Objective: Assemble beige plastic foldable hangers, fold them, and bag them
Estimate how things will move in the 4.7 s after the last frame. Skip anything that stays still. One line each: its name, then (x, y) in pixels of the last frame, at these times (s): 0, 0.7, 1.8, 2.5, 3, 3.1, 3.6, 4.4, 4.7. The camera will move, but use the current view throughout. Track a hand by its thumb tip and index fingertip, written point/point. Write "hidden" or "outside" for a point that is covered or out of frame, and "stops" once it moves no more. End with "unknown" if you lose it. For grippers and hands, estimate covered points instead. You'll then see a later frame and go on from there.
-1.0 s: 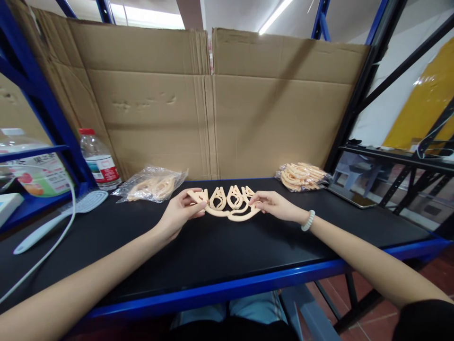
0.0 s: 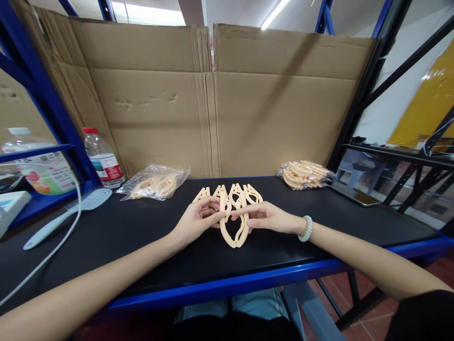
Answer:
beige foldable hanger: (234, 223) (233, 227) hidden (268, 196) (262, 192) (258, 190) (254, 182) (258, 180) (258, 181)
beige foldable hanger: (253, 195) (253, 195) (253, 195) (253, 195) (248, 193) (245, 191) (244, 182) stops
beige foldable hanger: (237, 195) (237, 195) (237, 195) (237, 195) (237, 195) (232, 189) (231, 181) stops
beige foldable hanger: (219, 194) (219, 194) (219, 194) (219, 194) (218, 194) (217, 190) (221, 183) stops
beige foldable hanger: (201, 196) (201, 196) (201, 196) (201, 196) (201, 195) (202, 191) (205, 185) stops
clear plastic bag: (155, 180) (155, 180) (155, 180) (155, 180) (155, 180) (155, 180) (155, 180) (241, 202) (240, 210)
left hand: (228, 214)/(224, 205) (229, 216)/(226, 208) (229, 222)/(231, 203) (219, 218)/(226, 208) (226, 222)/(222, 201) (227, 215)/(222, 196) (207, 196)/(205, 190) (247, 224)/(253, 215) (232, 210)/(232, 197)
right hand: (248, 225)/(232, 217) (244, 232)/(246, 230) unknown

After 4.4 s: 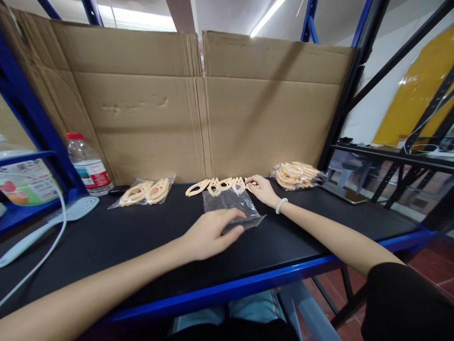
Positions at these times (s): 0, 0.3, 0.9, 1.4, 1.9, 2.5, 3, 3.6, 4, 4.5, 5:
beige foldable hanger: (251, 183) (251, 185) (251, 185) (253, 187) (256, 194) (254, 189) (254, 184) (238, 208) (239, 203) (236, 201) (242, 208)
clear plastic bag: (232, 207) (233, 214) (236, 220) (233, 217) (233, 218) (230, 217) (231, 216) (228, 217) (228, 217) (228, 217) (233, 221)
left hand: (240, 228)/(247, 218) (226, 214)/(226, 201) (231, 234)/(237, 217) (231, 230)/(242, 231) (231, 231)/(246, 227) (231, 231)/(246, 222) (231, 231)/(246, 221) (230, 231)/(241, 224) (230, 232)/(246, 218) (230, 231)/(244, 219) (233, 235)/(250, 223)
right hand: (249, 184)/(246, 185) (240, 202)/(233, 192) (239, 206)/(231, 205) (267, 191)/(247, 186) (262, 199)/(251, 193) (264, 186)/(262, 188) (264, 169)/(266, 165) (238, 234)/(242, 235) (240, 223)/(246, 227) (238, 217)/(241, 218) (253, 191)/(242, 183)

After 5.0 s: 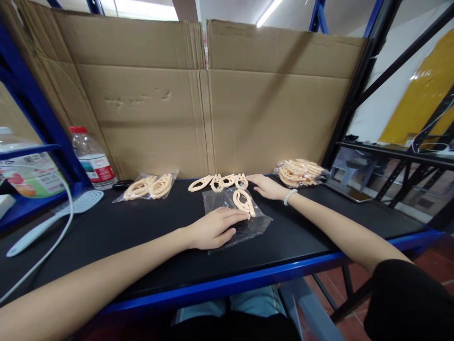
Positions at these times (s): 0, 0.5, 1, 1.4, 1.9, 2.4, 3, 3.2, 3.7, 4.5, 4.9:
beige foldable hanger: (241, 181) (243, 183) (247, 182) (254, 188) (258, 187) (253, 186) (256, 176) (256, 177) (231, 227) (221, 201) (220, 204)
left hand: (235, 230)/(252, 219) (236, 234)/(253, 225) (236, 233)/(253, 225) (237, 231)/(249, 224) (233, 223)/(241, 207) (235, 217)/(244, 209) (238, 217)/(238, 220) (237, 214)/(235, 217) (236, 212)/(235, 215) (234, 216)/(235, 219) (232, 219)/(231, 223)
right hand: (255, 187)/(244, 179) (247, 190)/(238, 185) (246, 190)/(239, 187) (255, 191)/(250, 180) (271, 194)/(261, 185) (268, 188)/(260, 187) (261, 169)/(261, 169) (270, 169)/(270, 165) (242, 235)/(245, 241) (230, 245)/(233, 238) (241, 180)/(230, 178)

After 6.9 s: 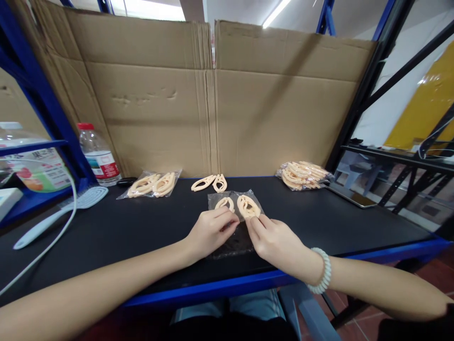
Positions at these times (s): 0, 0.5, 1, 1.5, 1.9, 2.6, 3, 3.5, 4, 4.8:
beige foldable hanger: (220, 183) (220, 183) (220, 183) (222, 186) (230, 185) (255, 246) (241, 228) (221, 203) (215, 203) (215, 203)
left hand: (236, 220)/(238, 225) (238, 224)/(239, 228) (238, 228)/(238, 232) (236, 229)/(235, 234) (237, 227)/(236, 231) (236, 220)/(237, 224) (236, 217)/(237, 220) (236, 217)/(236, 221) (236, 220)/(235, 224) (234, 224)/(234, 228)
right hand: (256, 231)/(249, 229) (256, 216)/(256, 213) (239, 192)/(238, 190) (227, 183)/(221, 181) (243, 184)/(240, 183) (277, 263)/(273, 267) (245, 238)/(242, 241) (238, 240)/(229, 231) (234, 259)/(232, 260) (210, 185)/(195, 181)

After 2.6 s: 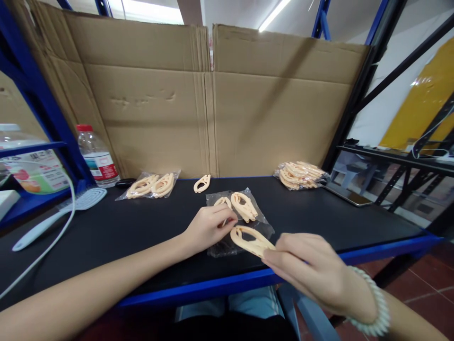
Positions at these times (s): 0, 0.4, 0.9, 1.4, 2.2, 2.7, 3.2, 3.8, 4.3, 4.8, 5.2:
beige foldable hanger: (253, 242) (239, 227) (220, 203) (214, 202) (214, 202) (214, 202) (214, 202) (214, 202) (214, 202) (214, 202) (219, 208)
beige foldable hanger: (202, 184) (202, 184) (202, 184) (202, 184) (200, 186) (215, 177) (260, 239) (237, 206) stops
clear plastic bag: (238, 222) (236, 221) (234, 223) (234, 223) (236, 225) (235, 224) (235, 223) (231, 222) (235, 222) (232, 222) (233, 211)
left hand: (235, 219)/(236, 223) (235, 216)/(235, 220) (234, 217)/(235, 220) (235, 219)/(234, 223) (232, 223)/(233, 227) (232, 223)/(232, 227) (230, 216)/(232, 220) (230, 213)/(232, 215) (231, 221)/(230, 224) (198, 222)/(222, 208) (213, 224)/(211, 231)
right hand: (274, 260)/(271, 264) (243, 237)/(241, 240) (236, 239)/(228, 230) (233, 257)/(231, 258) (209, 186)/(194, 181) (223, 172)/(219, 175) (296, 241)/(285, 241) (240, 228)/(237, 224) (263, 214)/(256, 213) (263, 233)/(259, 227) (260, 213)/(261, 220)

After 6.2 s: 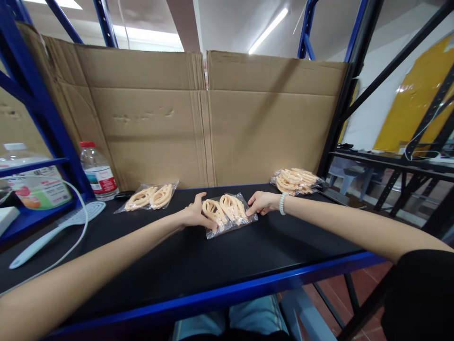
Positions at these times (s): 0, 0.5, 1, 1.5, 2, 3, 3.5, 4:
clear plastic bag: (228, 214) (227, 212) (221, 210) (172, 187) (149, 192) (150, 189) stops
clear bag of beige hangers: (297, 177) (297, 177) (297, 177) (297, 177) (297, 177) (289, 175) (293, 176) (263, 172)
left hand: (215, 226)/(209, 194) (218, 221)/(205, 185) (211, 222)/(209, 195) (159, 192)/(161, 174) (137, 188)/(141, 177) (269, 189)/(271, 186) (293, 171)/(293, 174) (261, 182)/(262, 176)
right hand: (245, 218)/(248, 209) (244, 215)/(245, 209) (238, 207)/(239, 204) (189, 189)/(191, 187) (171, 187)/(171, 189) (292, 167)/(290, 165) (299, 170)/(302, 174) (268, 174)/(269, 174)

